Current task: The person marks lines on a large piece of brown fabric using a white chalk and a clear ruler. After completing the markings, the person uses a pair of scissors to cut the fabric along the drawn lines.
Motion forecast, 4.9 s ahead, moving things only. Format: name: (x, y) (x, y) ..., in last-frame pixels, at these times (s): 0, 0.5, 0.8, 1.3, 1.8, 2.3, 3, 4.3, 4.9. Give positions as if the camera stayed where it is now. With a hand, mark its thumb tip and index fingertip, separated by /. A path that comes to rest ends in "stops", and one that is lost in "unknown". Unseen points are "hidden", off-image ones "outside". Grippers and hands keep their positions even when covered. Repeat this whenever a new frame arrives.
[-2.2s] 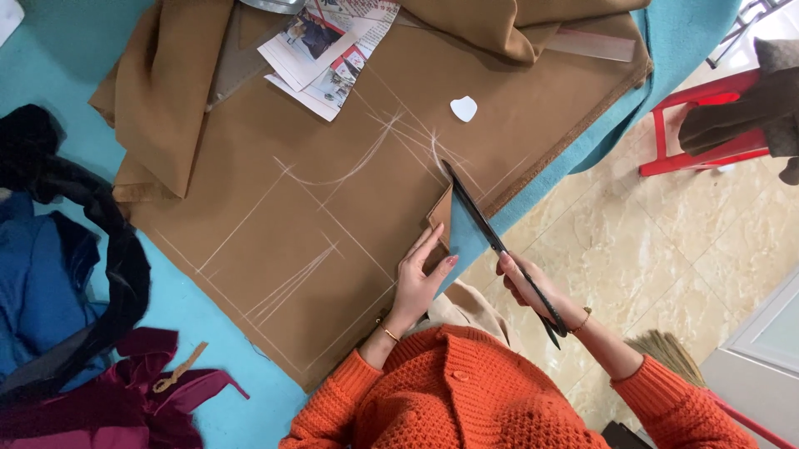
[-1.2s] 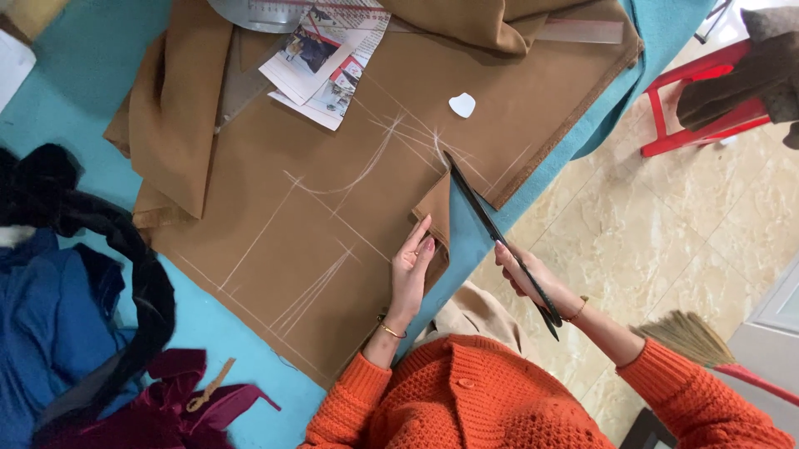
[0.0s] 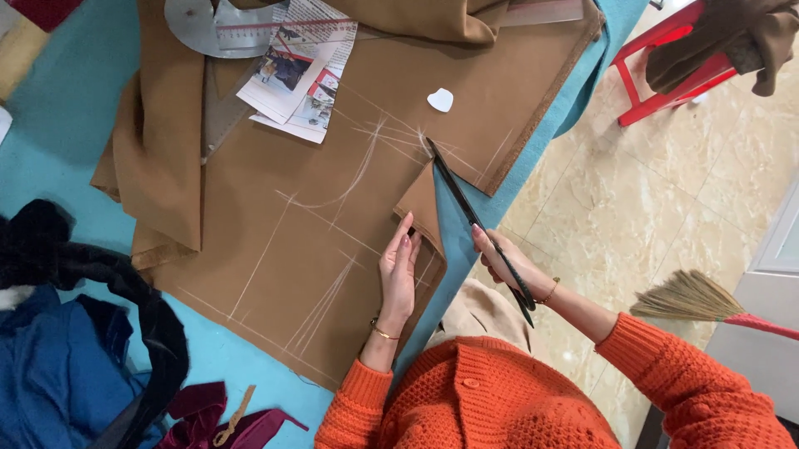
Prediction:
large black tailor scissors: (479, 229) (474, 233) (469, 228) (467, 228) (502, 196) (509, 150) (499, 137) (481, 133) (482, 136)
brown chalk-marked fabric: (350, 170) (347, 168) (347, 168) (348, 169) (361, 172) (360, 117) stops
left hand: (407, 238)/(408, 214) (400, 240)/(403, 218) (401, 242)/(404, 219) (404, 241)/(407, 218) (462, 218)/(460, 197) (431, 151)/(388, 130) (436, 148)/(388, 127) (437, 146)/(384, 126) (447, 163)/(398, 146)
right hand: (474, 225)/(476, 251) (466, 225)/(465, 252) (463, 221)/(460, 247) (464, 219)/(460, 248) (507, 186)/(501, 213) (517, 148)/(522, 171) (499, 136)/(516, 157) (480, 134)/(502, 152) (479, 135)/(501, 159)

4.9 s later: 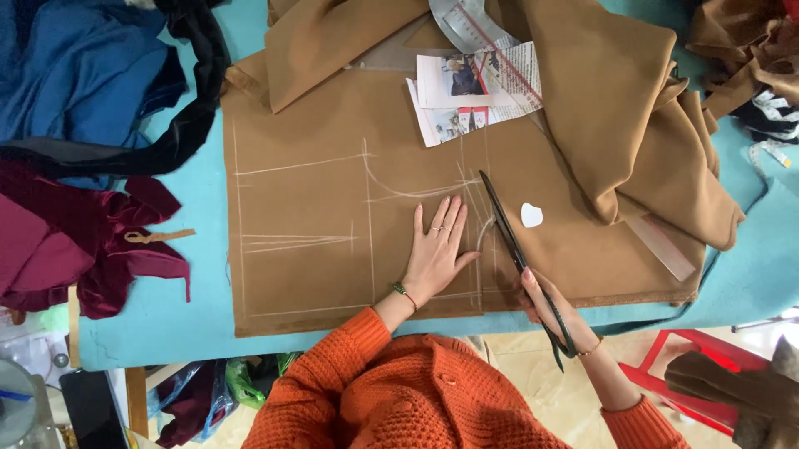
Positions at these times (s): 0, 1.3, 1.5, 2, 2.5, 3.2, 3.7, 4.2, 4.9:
large black tailor scissors: (523, 268) (594, 166) (591, 144) (575, 137) (575, 137) (563, 142) (558, 144) (539, 152) (533, 157)
left hand: (481, 255)/(466, 207) (527, 219)/(497, 183) stops
right hand: (522, 266)/(515, 297) (607, 172)/(595, 186) (606, 150)/(595, 165) (591, 145)/(584, 155) (583, 147)/(596, 145) (572, 155)/(576, 156) (561, 156)/(577, 156) (544, 163)/(553, 160) (533, 165)/(552, 164)

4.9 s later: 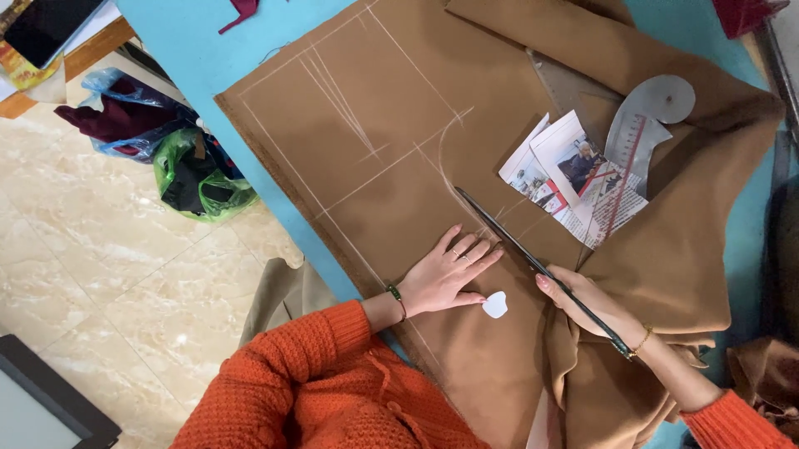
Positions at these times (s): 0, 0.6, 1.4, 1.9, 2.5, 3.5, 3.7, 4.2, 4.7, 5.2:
large black tailor scissors: (543, 271) (523, 265) (487, 257) (465, 245) (449, 251) (424, 220) (420, 220) (409, 191) (406, 204) (402, 188)
left hand: (485, 299)/(499, 253) (479, 309)/(497, 259) (445, 318)/(481, 276) (424, 312)/(466, 279) (390, 295)/(433, 275) (379, 280)/(421, 262) (380, 276)/(422, 260) (387, 271)/(429, 261) (397, 255)/(438, 252) (388, 259)/(432, 257)
right hand: (536, 274)/(547, 291) (517, 267)/(523, 286) (478, 249)/(480, 280) (446, 233)/(449, 260) (432, 242)/(437, 258) (416, 203)/(415, 227) (415, 195)/(407, 225) (400, 165)/(389, 198) (407, 186)/(384, 208) (404, 172)/(377, 198)

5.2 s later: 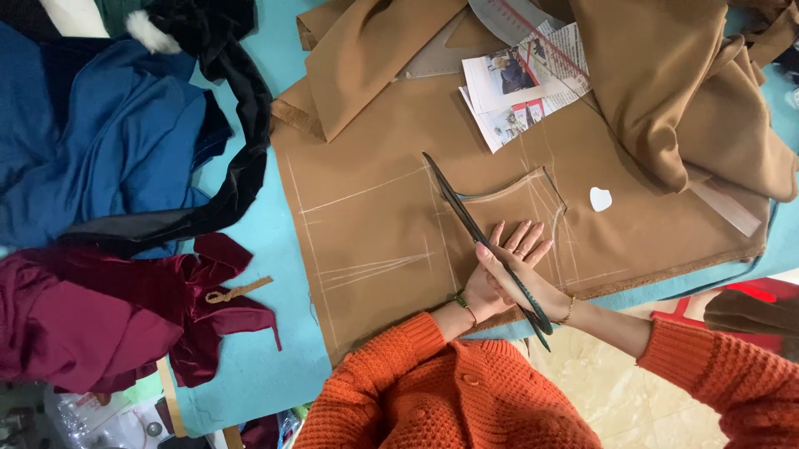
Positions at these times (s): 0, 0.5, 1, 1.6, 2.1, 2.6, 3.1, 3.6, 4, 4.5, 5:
large black tailor scissors: (488, 248) (491, 248) (522, 215) (510, 136) (491, 127) (487, 128) (465, 135) (444, 142) (433, 147) (405, 163) (404, 164)
left hand: (533, 279)/(550, 241) (536, 282)/(548, 242) (498, 248)/(483, 221) (479, 216)/(440, 178) (477, 215)/(437, 177) (476, 216)/(437, 177) (476, 218)/(438, 179) stops
right hand: (479, 243)/(484, 271) (491, 253)/(494, 246) (518, 208)/(532, 238) (521, 143)/(524, 148) (507, 139)/(505, 139) (501, 140)/(484, 140) (472, 146)/(484, 141) (454, 159)/(461, 150) (439, 159)/(458, 151) (412, 180)/(429, 170) (408, 177)/(430, 169)

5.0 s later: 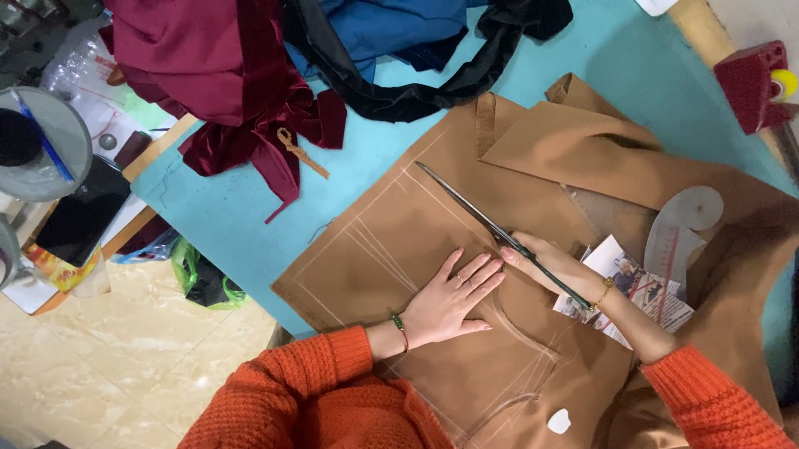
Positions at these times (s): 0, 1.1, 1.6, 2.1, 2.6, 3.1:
large black tailor scissors: (506, 237) (542, 290) (492, 443) outside outside outside
left hand: (489, 327)/(502, 275) (493, 311)/(496, 254) (479, 350)/(500, 304) (484, 397)/(514, 358) (452, 447)/(456, 430) outside
right hand: (499, 248)/(513, 262) (545, 321)/(525, 310) outside/(466, 445) outside outside outside

